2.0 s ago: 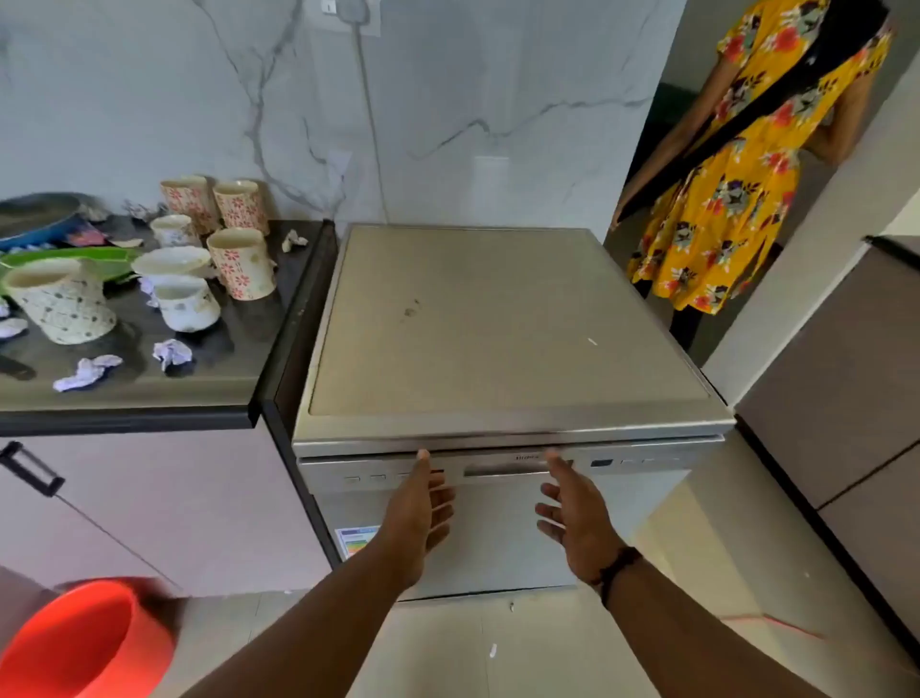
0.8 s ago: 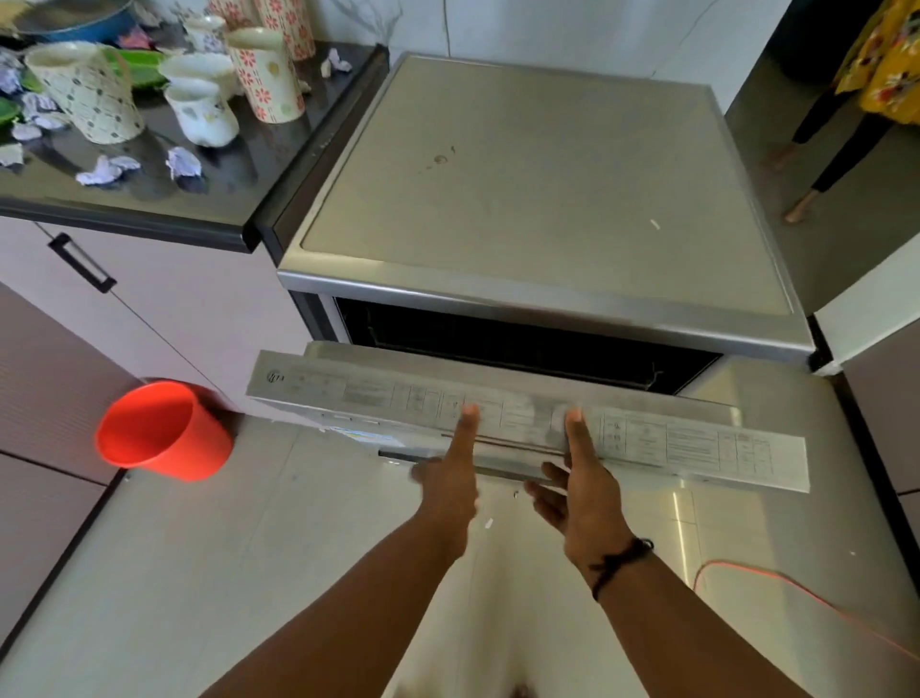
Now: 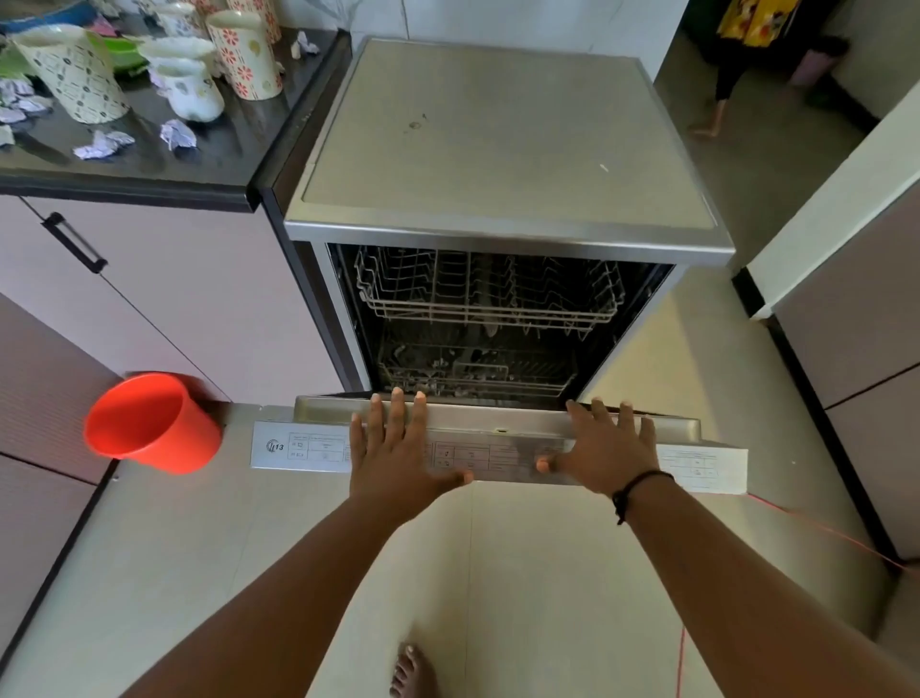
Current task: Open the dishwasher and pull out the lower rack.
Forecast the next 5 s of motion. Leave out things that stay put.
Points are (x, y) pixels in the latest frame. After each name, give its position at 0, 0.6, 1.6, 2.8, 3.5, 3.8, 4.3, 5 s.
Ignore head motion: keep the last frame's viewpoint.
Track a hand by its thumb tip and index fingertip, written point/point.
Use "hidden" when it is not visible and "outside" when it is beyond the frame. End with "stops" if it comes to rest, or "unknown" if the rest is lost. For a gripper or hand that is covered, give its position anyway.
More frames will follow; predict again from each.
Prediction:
steel dishwasher door: (500, 436) (486, 524) (471, 518) stops
lower wire dishwasher rack: (474, 371) (474, 371) (474, 371) (474, 371) (474, 371) (478, 363) (477, 365) (472, 432)
left hand: (471, 468)/(417, 387) (451, 684)/(411, 592) outside/(415, 675) (396, 542)/(386, 501) (436, 410)/(429, 373) (445, 399)/(434, 365) (439, 430)/(432, 389) (422, 577)/(420, 536)
right hand: (535, 460)/(570, 394) (530, 655)/(547, 590) outside/(513, 669) (513, 547)/(527, 508) (509, 417)/(526, 385) (514, 410)/(526, 376) (520, 426)/(528, 394) (519, 581)/(528, 548)

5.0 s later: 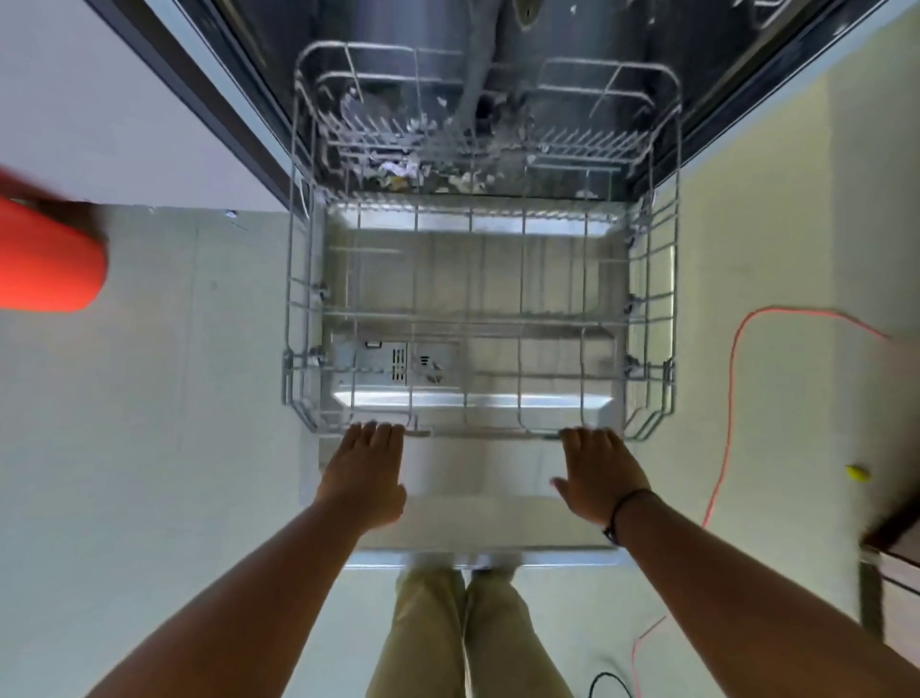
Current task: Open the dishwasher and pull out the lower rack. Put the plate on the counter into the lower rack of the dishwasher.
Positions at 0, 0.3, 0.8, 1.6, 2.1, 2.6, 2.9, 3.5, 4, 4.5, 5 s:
lower wire dishwasher rack: (482, 259) (478, 338) (479, 352) (466, 347) stops
left hand: (406, 480)/(401, 419) (373, 620)/(382, 537) (411, 582)/(400, 515) outside unknown
right hand: (550, 476)/(563, 427) (566, 574)/(560, 509) (568, 568)/(567, 512) outside unknown

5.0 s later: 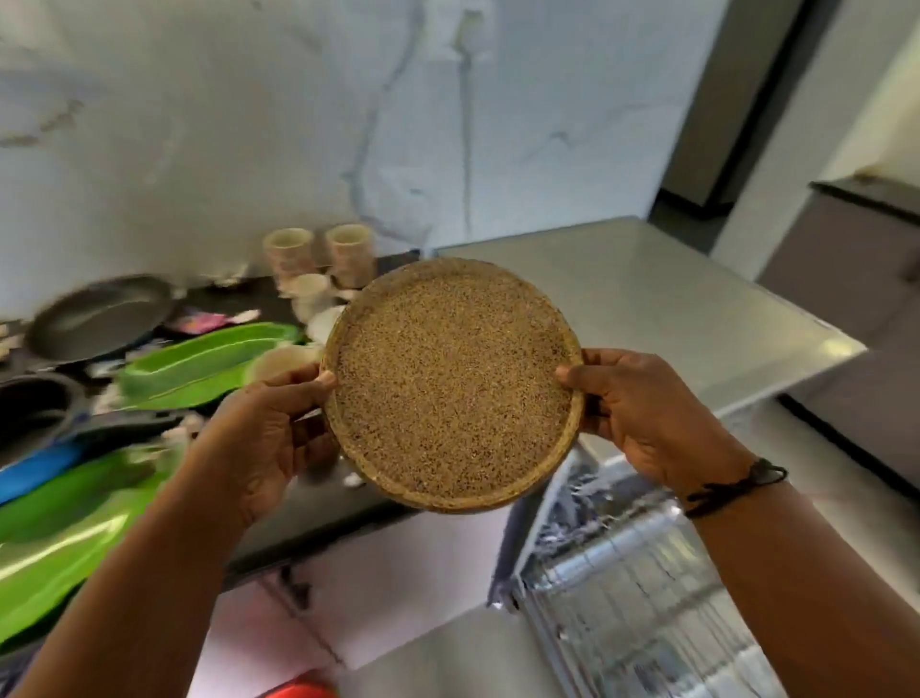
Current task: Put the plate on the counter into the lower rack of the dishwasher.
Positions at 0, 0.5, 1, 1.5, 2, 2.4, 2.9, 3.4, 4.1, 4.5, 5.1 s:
tan speckled plate: (453, 384) outside outside outside (873, 621) (848, 625) (840, 633) stops
left hand: (336, 381)/(345, 372) (823, 435)/(820, 422) outside (873, 564)/(867, 563) (830, 567)/(822, 563) (806, 574)/(793, 572) (792, 605)/(786, 571) (722, 546)/(695, 503) outside unknown
right hand: (560, 375)/(549, 369) outside outside outside outside outside (900, 695)/outside (757, 581)/(757, 536) outside outside outside

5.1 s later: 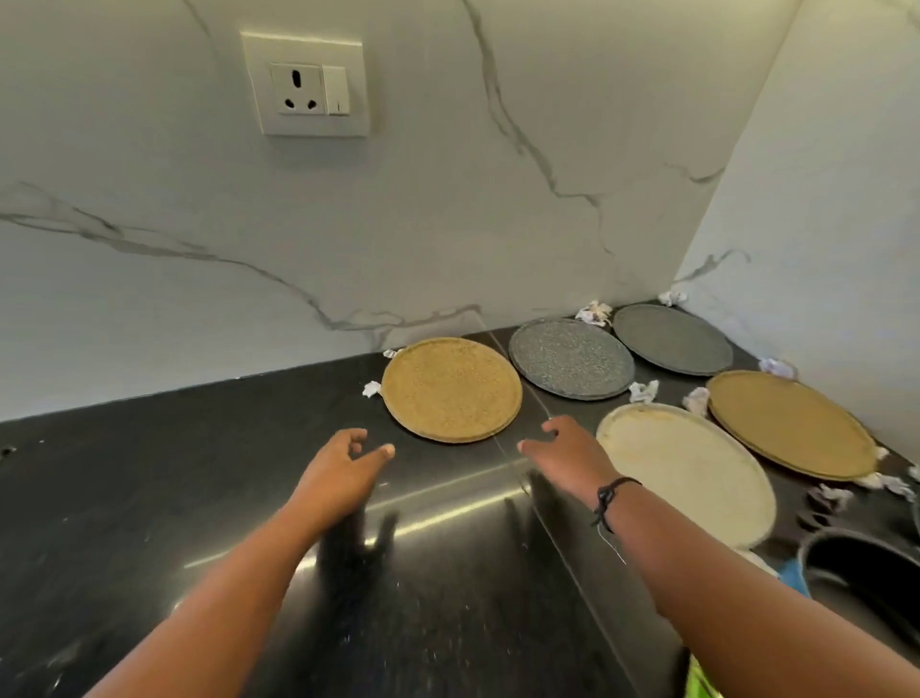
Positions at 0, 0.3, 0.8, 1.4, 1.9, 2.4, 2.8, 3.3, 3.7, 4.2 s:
tan speckled plate: (451, 389) (452, 386) (444, 373) (703, 438) hidden hidden hidden hidden hidden hidden
left hand: (392, 445)/(366, 428) (395, 373)/(378, 364) (382, 373)/(381, 360) (596, 387)/(602, 375) unknown
right hand: (519, 442)/(540, 425) (515, 392)/(514, 393) (507, 384)/(508, 380) (833, 497)/(829, 491) unknown

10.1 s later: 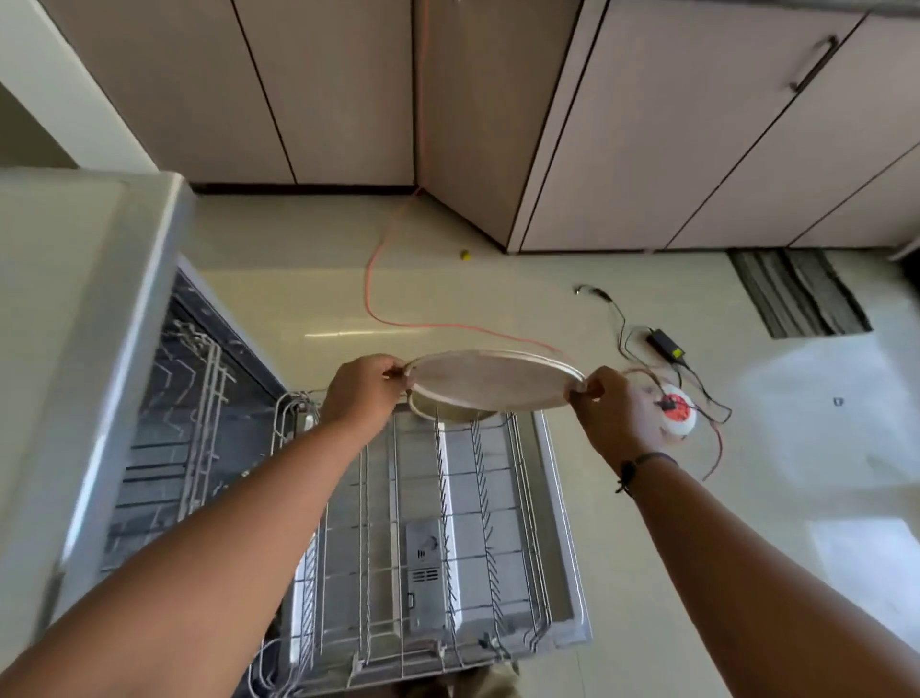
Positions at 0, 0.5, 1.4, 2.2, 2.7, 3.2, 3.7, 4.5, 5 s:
cream plate: (494, 381) (467, 401) (460, 408) (460, 408) hidden hidden hidden hidden hidden
left hand: (414, 374)/(411, 373) (416, 407)/(412, 404) (426, 442)/(406, 422) outside unknown
right hand: (576, 387)/(587, 394) (525, 399)/(526, 401) (505, 433)/(501, 416) outside unknown

